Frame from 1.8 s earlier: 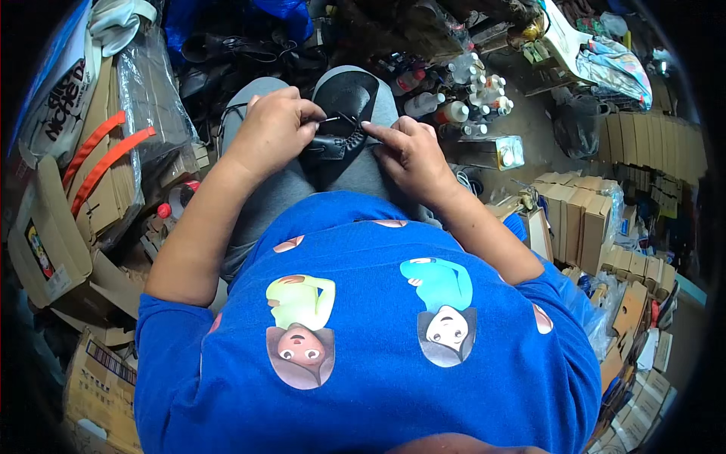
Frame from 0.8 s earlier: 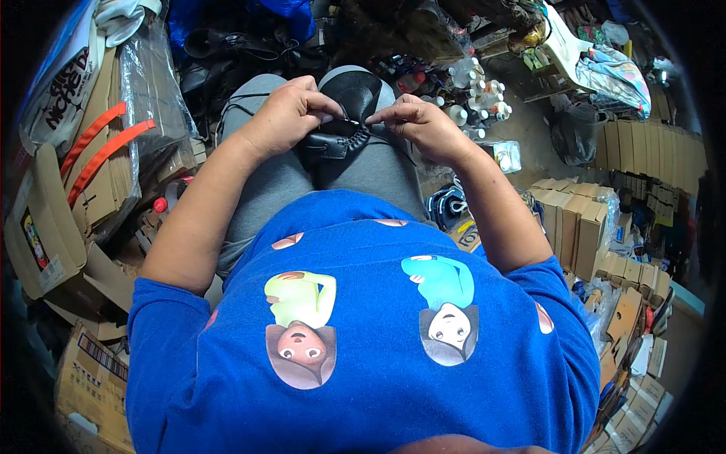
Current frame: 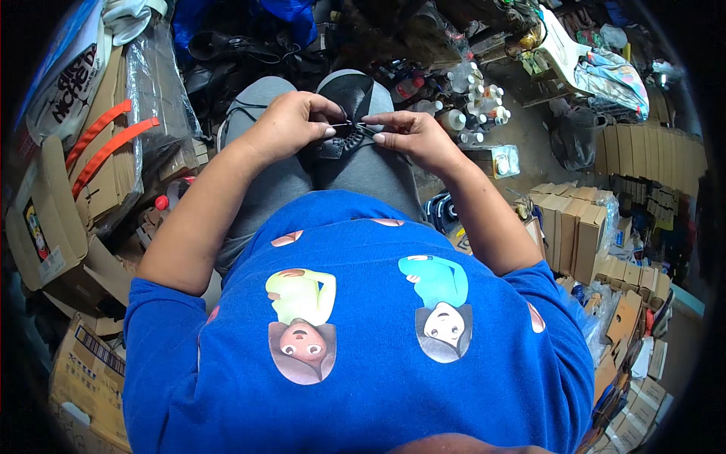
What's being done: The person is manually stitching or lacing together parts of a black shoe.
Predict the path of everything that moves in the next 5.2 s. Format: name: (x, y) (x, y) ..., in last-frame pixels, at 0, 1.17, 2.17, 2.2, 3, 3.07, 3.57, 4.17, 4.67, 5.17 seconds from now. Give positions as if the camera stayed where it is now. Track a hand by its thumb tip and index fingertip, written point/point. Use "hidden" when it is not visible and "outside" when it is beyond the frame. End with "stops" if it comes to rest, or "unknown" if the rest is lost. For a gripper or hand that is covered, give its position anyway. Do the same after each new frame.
black shoelace: (354, 126) (371, 131) (370, 130) (370, 129) (354, 132) (357, 128) (375, 126) (360, 124) (360, 121) (367, 120)
left hand: (333, 133)/(342, 116) (341, 122)/(344, 117) (360, 126)/(340, 122) (363, 126)/(338, 123) (310, 134)/(318, 133) (296, 128)/(305, 128) (365, 99)/(361, 113) (59, 117)/(58, 106) (322, 123)/(312, 118) (341, 112)/(346, 81)
right hand: (377, 141)/(366, 124) (412, 117)/(414, 115) (389, 120)/(386, 110) (388, 115)/(386, 105) (387, 137)/(378, 133) (406, 130)/(397, 126) (443, 46)/(418, 53) (538, 165)/(538, 157) (378, 121)/(391, 133) (403, 110)/(392, 101)

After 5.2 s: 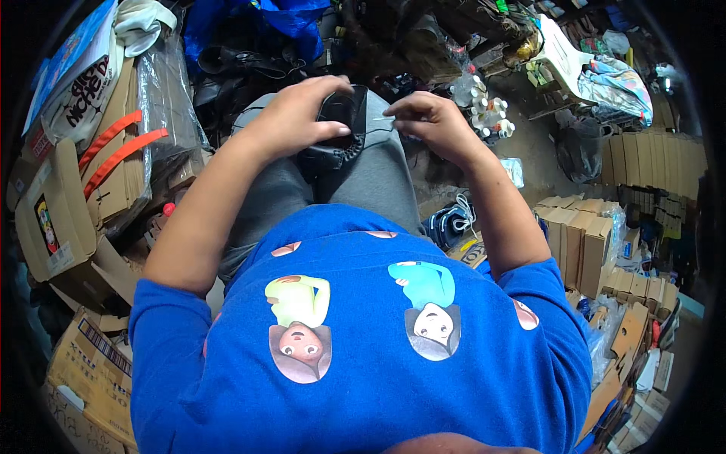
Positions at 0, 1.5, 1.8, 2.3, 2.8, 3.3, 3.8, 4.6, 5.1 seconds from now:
left hand: (337, 128)/(342, 97) (343, 138)/(362, 129) (341, 138)/(365, 132) (347, 127)/(360, 113) (314, 121)/(315, 108) (281, 72)/(276, 96) (328, 169)/(330, 138) (360, 133)/(360, 104) (363, 135)/(363, 106)
right hand: (399, 125)/(389, 116) (379, 147)/(372, 136) (386, 147)/(371, 139) (371, 136)/(365, 131) (405, 100)/(398, 106) (434, 108)/(432, 134) (381, 123)/(376, 95) (363, 145)/(377, 151) (382, 159)/(396, 168)

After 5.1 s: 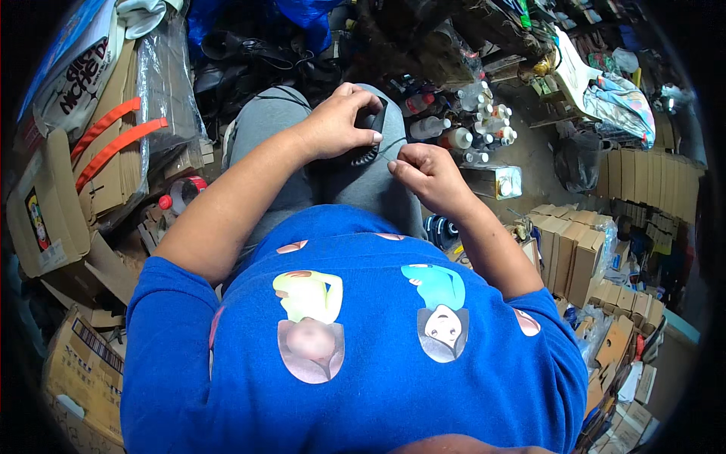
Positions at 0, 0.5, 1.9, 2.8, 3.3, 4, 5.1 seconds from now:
black shoelace: (380, 153) (378, 141) (376, 140) (367, 141) (352, 133) (367, 138) (366, 140)
left hand: (375, 139)/(376, 109) (368, 128)/(370, 111) (363, 131)/(381, 118) (319, 123)/(330, 97) (205, 110)/(220, 95) (335, 134)/(351, 129) (334, 138)/(350, 131)
right hand: (395, 168)/(408, 177) (408, 155)/(395, 143) (401, 146)/(386, 137) (388, 142)/(381, 117) (379, 140)/(385, 127) (396, 151)/(380, 138) (394, 148)/(379, 136)

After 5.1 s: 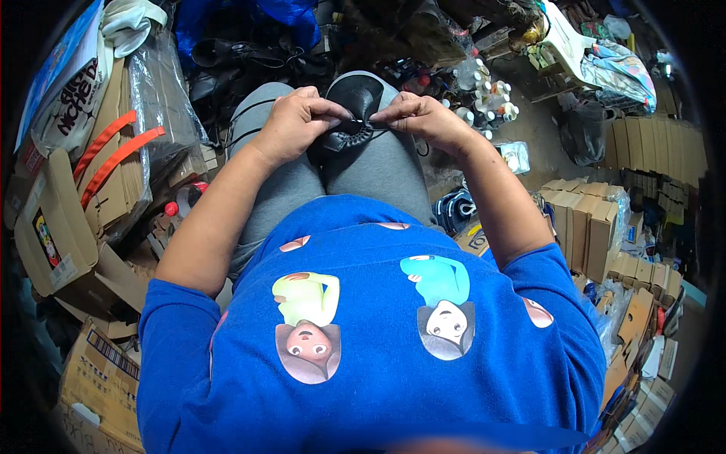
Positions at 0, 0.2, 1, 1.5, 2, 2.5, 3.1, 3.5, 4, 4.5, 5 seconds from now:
black shoelace: (361, 124) (361, 123) (361, 119) (360, 118) (371, 121) (350, 121) (360, 122) (336, 119) (362, 123) stops
left hand: (329, 126)/(344, 117) (337, 124)/(348, 117) (346, 126)/(345, 115) (328, 120)/(322, 118) (343, 117)/(343, 112) (317, 124)/(327, 121) (307, 118)/(308, 110) (242, 125)/(240, 123) (313, 136)/(305, 148) (55, 127)/(49, 119) (311, 116)/(305, 110)
right hand: (391, 129)/(374, 119) (389, 129)/(370, 118) (371, 126)/(367, 118) (383, 120)/(388, 119) (410, 94)/(414, 92) (382, 119)/(368, 117) (440, 29)/(415, 32) (360, 109)/(372, 98) (413, 141)/(401, 127) (550, 164)/(550, 159) (386, 120)/(396, 127)

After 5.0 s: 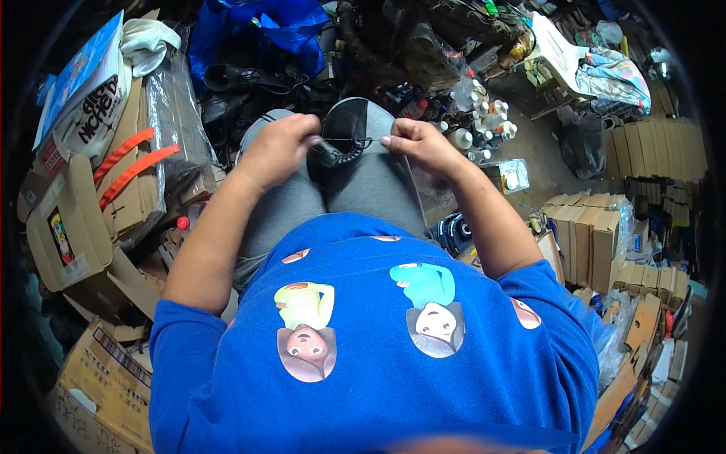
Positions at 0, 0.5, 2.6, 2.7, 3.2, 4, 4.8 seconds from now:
black leather boot: (341, 134) (343, 134) (348, 135) (341, 135) (341, 135) (356, 140) (345, 143)
black shoelace: (358, 141) (367, 138) (366, 140) (362, 142) (364, 140) (370, 153) (364, 164)
left hand: (313, 140)/(308, 134) (347, 134)/(353, 107) (335, 142)/(338, 132) (314, 136)/(320, 123) (279, 72)/(280, 100) (355, 174)/(356, 156) (364, 148)/(355, 135)
right hand: (382, 143)/(392, 149) (390, 126)/(385, 122) (382, 124)/(387, 125) (430, 86)/(407, 93) (436, 107)/(433, 134) (367, 133)/(381, 123) (376, 174)/(397, 181)

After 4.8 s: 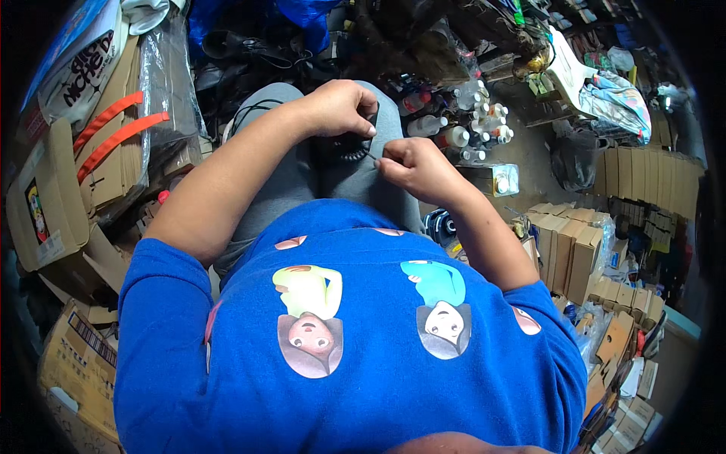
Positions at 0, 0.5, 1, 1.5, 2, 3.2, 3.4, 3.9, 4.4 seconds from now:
black shoelace: (370, 153) (365, 146) (363, 142) (365, 138) (366, 137) (344, 128) (356, 132) (362, 132) (364, 131)
left hand: (370, 136)/(361, 121) (349, 129)/(364, 119) (349, 127)/(365, 118) (358, 124)/(367, 119) (352, 130)/(368, 118) (256, 118)/(281, 100) (314, 134)/(323, 127) (329, 131)/(346, 123) (339, 131)/(352, 125)
right hand: (382, 166)/(402, 175) (391, 149)/(379, 139) (386, 149)/(377, 139) (385, 147)/(374, 136) (383, 144)/(371, 135) (377, 136)/(379, 126) (387, 150)/(376, 136) (391, 139)/(375, 130) (389, 140)/(374, 130)

